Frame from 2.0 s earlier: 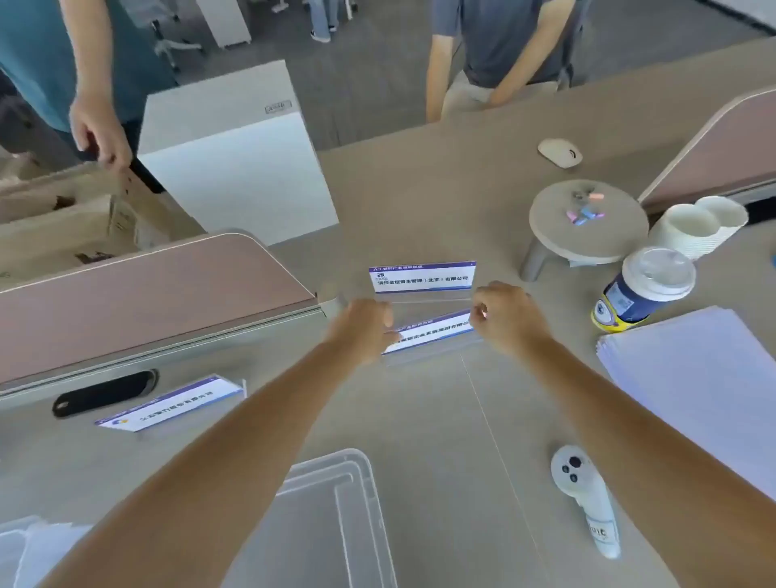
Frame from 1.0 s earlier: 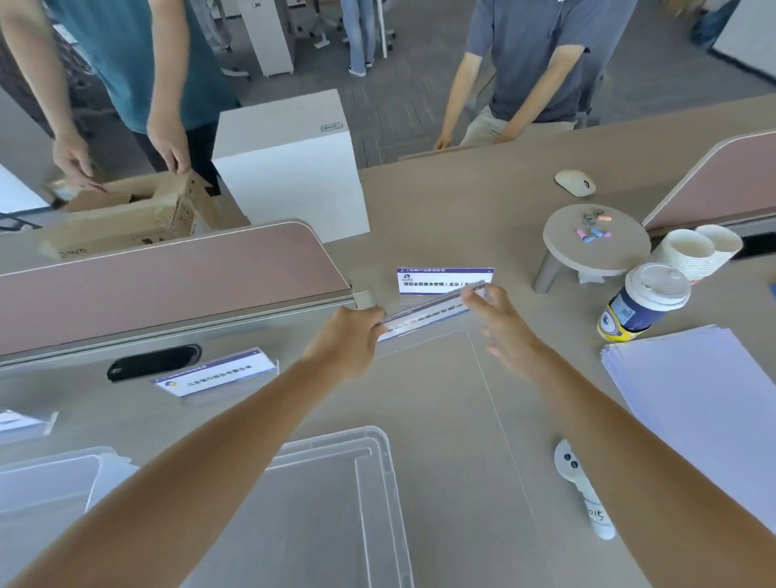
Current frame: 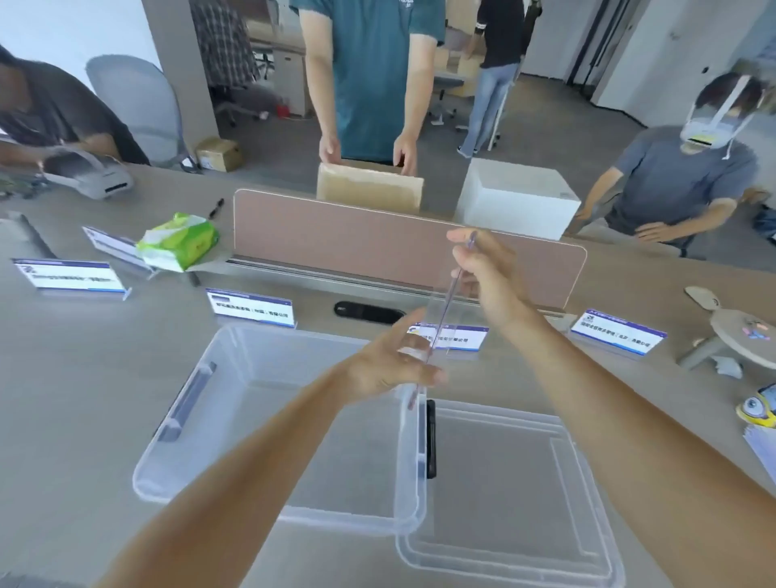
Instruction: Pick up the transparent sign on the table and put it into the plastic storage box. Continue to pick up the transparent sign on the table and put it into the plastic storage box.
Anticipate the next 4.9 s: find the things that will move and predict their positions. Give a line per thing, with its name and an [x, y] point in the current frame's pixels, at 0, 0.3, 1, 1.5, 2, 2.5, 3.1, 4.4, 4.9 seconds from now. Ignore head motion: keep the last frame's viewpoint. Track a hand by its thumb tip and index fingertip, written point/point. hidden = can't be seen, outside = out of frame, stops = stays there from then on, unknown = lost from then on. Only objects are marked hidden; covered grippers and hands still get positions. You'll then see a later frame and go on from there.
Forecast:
transparent acrylic name sign: [443, 320] [331, 346] [254, 407] [235, 400] [228, 399] [214, 420] stops
left hand: [448, 384]/[436, 314] [342, 405]/[335, 344] [244, 433]/[252, 431] [219, 443]/[221, 410] [205, 436]/[207, 406] [217, 391]/[216, 386] [395, 353]/[391, 363] [625, 319]/[617, 308] [602, 323]/[607, 326]
right hand: [458, 248]/[444, 238] [330, 280]/[327, 284] [252, 371]/[259, 384] [250, 360]/[243, 373] [249, 360]/[247, 373] [264, 351]/[256, 368] [462, 354]/[474, 382] [671, 335]/[667, 329] [654, 338]/[656, 340]

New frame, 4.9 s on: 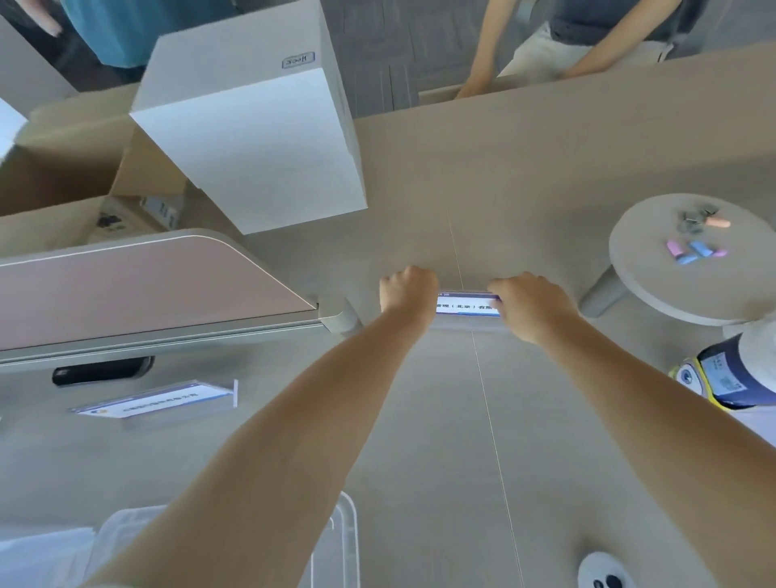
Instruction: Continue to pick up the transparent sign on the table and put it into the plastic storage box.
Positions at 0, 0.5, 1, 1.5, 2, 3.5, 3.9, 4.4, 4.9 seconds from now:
transparent acrylic name sign: [466, 306] [364, 364] outside outside outside outside outside outside outside
left hand: [405, 302]/[423, 297] [307, 360]/[331, 342] outside/[9, 481] outside outside outside outside outside outside
right hand: [505, 298]/[507, 304] [455, 316]/[435, 316] outside unknown

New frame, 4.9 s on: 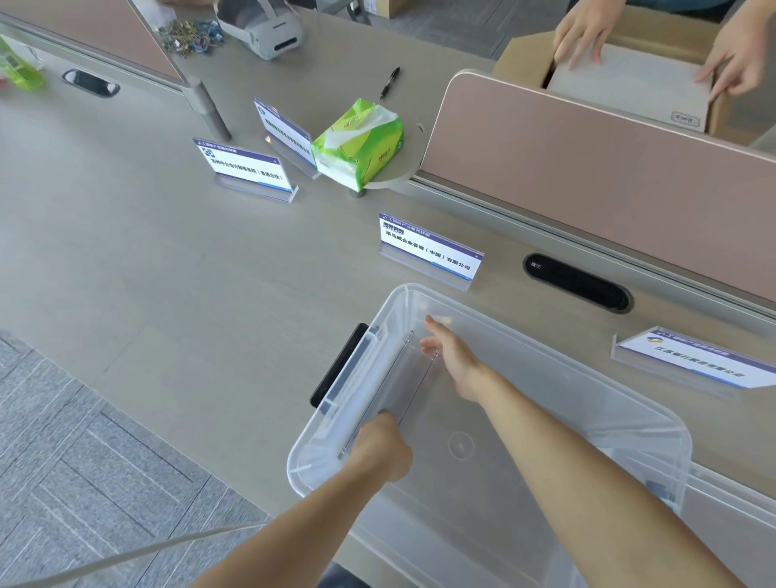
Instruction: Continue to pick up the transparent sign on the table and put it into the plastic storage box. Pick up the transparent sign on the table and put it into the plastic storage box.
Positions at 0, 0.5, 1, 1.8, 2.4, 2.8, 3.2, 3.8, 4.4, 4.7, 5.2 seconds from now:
transparent acrylic name sign: [700, 358] [700, 358] [700, 358] [718, 360] outside [753, 413] [585, 415] [459, 429] [439, 409] stops
left hand: [387, 446]/[388, 416] [530, 427]/[530, 405] [711, 367]/[685, 355] [679, 339]/[654, 331] [764, 353]/[721, 340] [710, 536]/[708, 375] [549, 513]/[579, 420] [440, 470]/[451, 444] [429, 447]/[426, 422] [425, 450]/[422, 424] [425, 447]/[420, 417]
right hand: [423, 320]/[417, 344] [564, 367]/[556, 385] outside outside outside outside [641, 355]/[617, 310] [479, 375]/[474, 388] [466, 337]/[438, 355] stops

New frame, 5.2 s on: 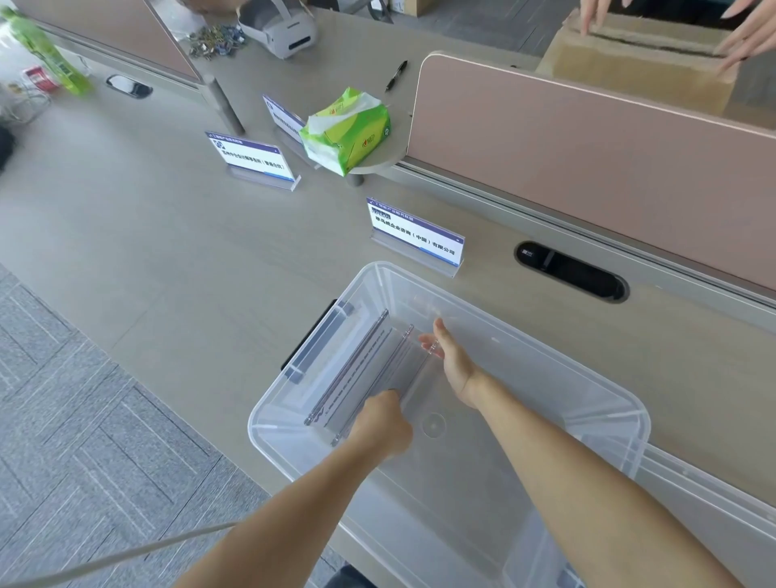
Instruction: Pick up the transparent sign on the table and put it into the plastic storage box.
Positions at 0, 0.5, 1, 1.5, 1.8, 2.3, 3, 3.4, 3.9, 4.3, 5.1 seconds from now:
transparent acrylic name sign: [416, 233] [416, 233] [416, 233] [416, 233] [422, 237] [425, 230] [276, 228] [253, 378] [435, 445] [449, 429] [438, 403]
left hand: [391, 421]/[392, 395] [392, 410]/[399, 401] [310, 326]/[303, 332] [353, 198]/[356, 188] [393, 216]/[402, 199] [388, 206]/[400, 207] [213, 226]/[222, 233] [199, 504]/[297, 298] [417, 536]/[432, 386] [428, 468]/[423, 464] [408, 458]/[413, 436]
right hand: [436, 316]/[409, 338] [421, 341]/[440, 338] [346, 374]/[369, 403] [447, 226]/[455, 236] [444, 230]/[453, 232] [454, 221]/[462, 226] [281, 136]/[309, 175] [168, 332]/[252, 309] [420, 370]/[455, 374] [458, 362]/[472, 372] [462, 332]/[443, 350]

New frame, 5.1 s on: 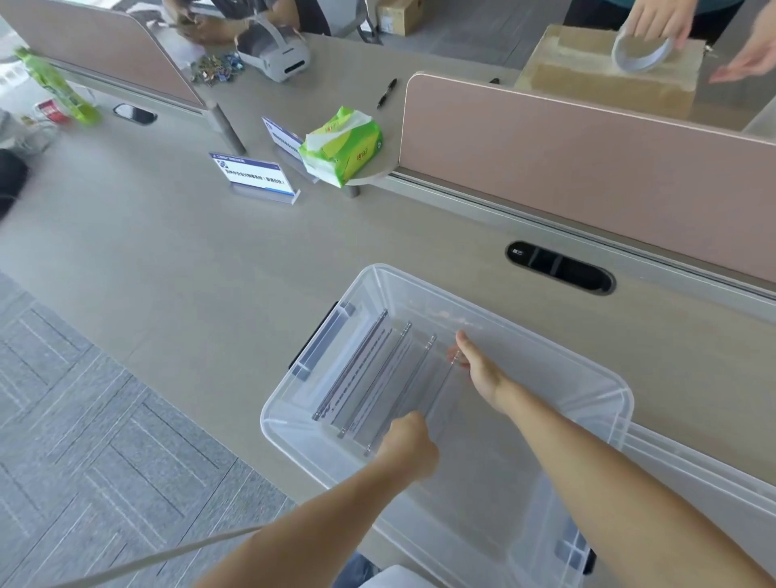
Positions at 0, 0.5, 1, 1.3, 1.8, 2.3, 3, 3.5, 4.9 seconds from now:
transparent acrylic name sign: [438, 395] [438, 395] [438, 398] [427, 409] stops
transparent acrylic name sign: [252, 173] [252, 173] [252, 173] [252, 173] [252, 173] [252, 173] [250, 174] [251, 179] [168, 368]
left hand: [412, 446]/[416, 428] [410, 447]/[419, 437] [417, 436]/[411, 409] [392, 416]/[407, 411] [184, 339]/[185, 364] [121, 224]/[98, 233] [212, 156]/[227, 150] [213, 163]/[231, 162] [82, 472]/[197, 363]
right hand: [456, 326]/[441, 346] [455, 322]/[439, 345] [452, 327]/[447, 340] [437, 339]/[445, 357] [228, 341]/[245, 357] [198, 218]/[206, 227] [253, 161]/[253, 159] [253, 168]/[251, 171] [118, 286]/[176, 269]

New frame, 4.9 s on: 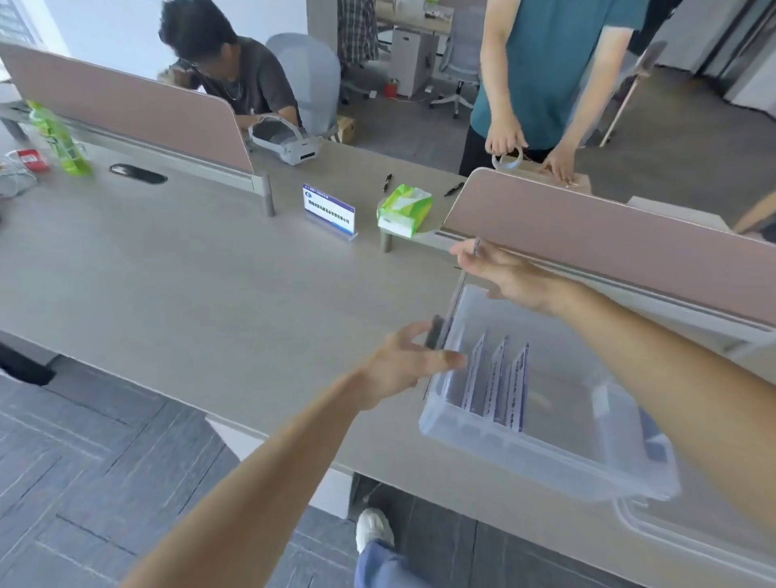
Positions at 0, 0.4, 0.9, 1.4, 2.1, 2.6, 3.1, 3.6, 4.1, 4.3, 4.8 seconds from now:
transparent acrylic name sign: [450, 318] [597, 366] [585, 393] [543, 397] [535, 390] [540, 386] [546, 412] [546, 412] hidden hidden hidden
left hand: [466, 363]/[440, 325] [616, 406]/[585, 381] [586, 425]/[587, 423] [560, 419]/[553, 418] [547, 422]/[543, 419] [548, 420]/[534, 414] [514, 376]/[514, 391] [360, 298]/[349, 317] [285, 232]/[277, 232] [305, 221]/[298, 220] [316, 195]/[328, 189]
right hand: [458, 251]/[445, 254] [598, 289]/[607, 308] [575, 344]/[588, 353] [536, 343]/[520, 356] [530, 335]/[519, 363] [530, 338]/[520, 353] [534, 321]/[540, 341] [390, 282]/[400, 293] [330, 215]/[334, 222] [334, 209]/[335, 213] [346, 207]/[348, 203]

